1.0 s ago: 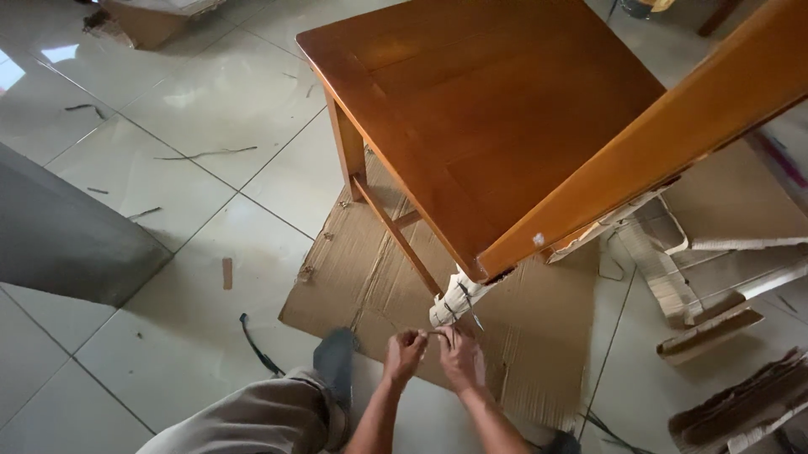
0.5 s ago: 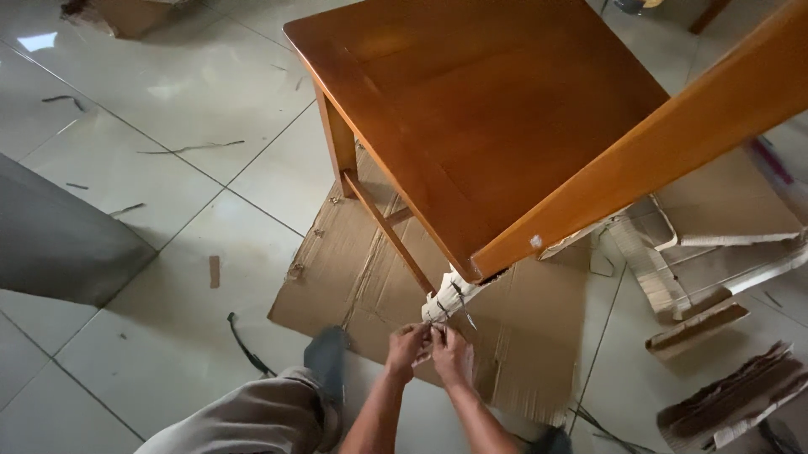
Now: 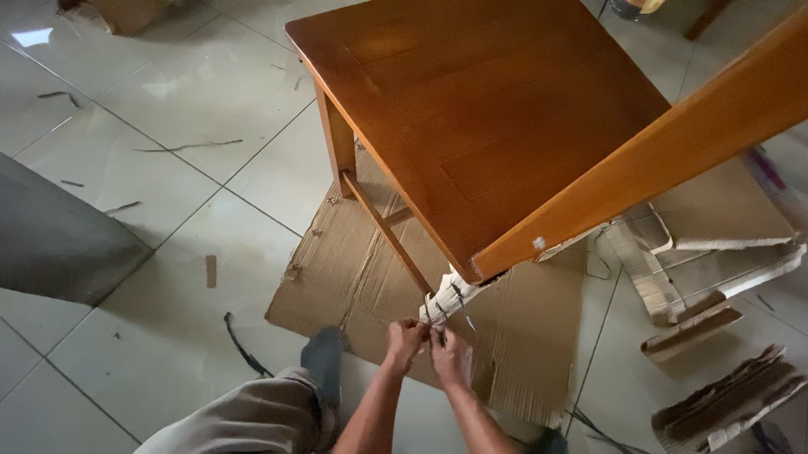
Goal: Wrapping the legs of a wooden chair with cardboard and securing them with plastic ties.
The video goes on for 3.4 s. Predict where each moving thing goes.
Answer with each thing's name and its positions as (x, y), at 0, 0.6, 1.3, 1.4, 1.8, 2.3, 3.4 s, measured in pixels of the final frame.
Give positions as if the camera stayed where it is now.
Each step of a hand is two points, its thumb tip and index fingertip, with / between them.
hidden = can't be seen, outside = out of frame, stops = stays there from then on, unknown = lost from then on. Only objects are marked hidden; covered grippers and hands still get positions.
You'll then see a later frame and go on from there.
left hand: (424, 324)/(427, 330) (425, 326)/(431, 335) (425, 332)/(429, 328) (423, 333)/(427, 329) (418, 326)/(421, 327) (419, 314)/(419, 311) (407, 251)/(408, 246)
right hand: (433, 333)/(437, 332) (434, 333)/(430, 327) (433, 336)/(431, 330) (433, 336)/(432, 330) (437, 338)/(444, 333) (448, 347)/(449, 341) (530, 278)/(545, 263)

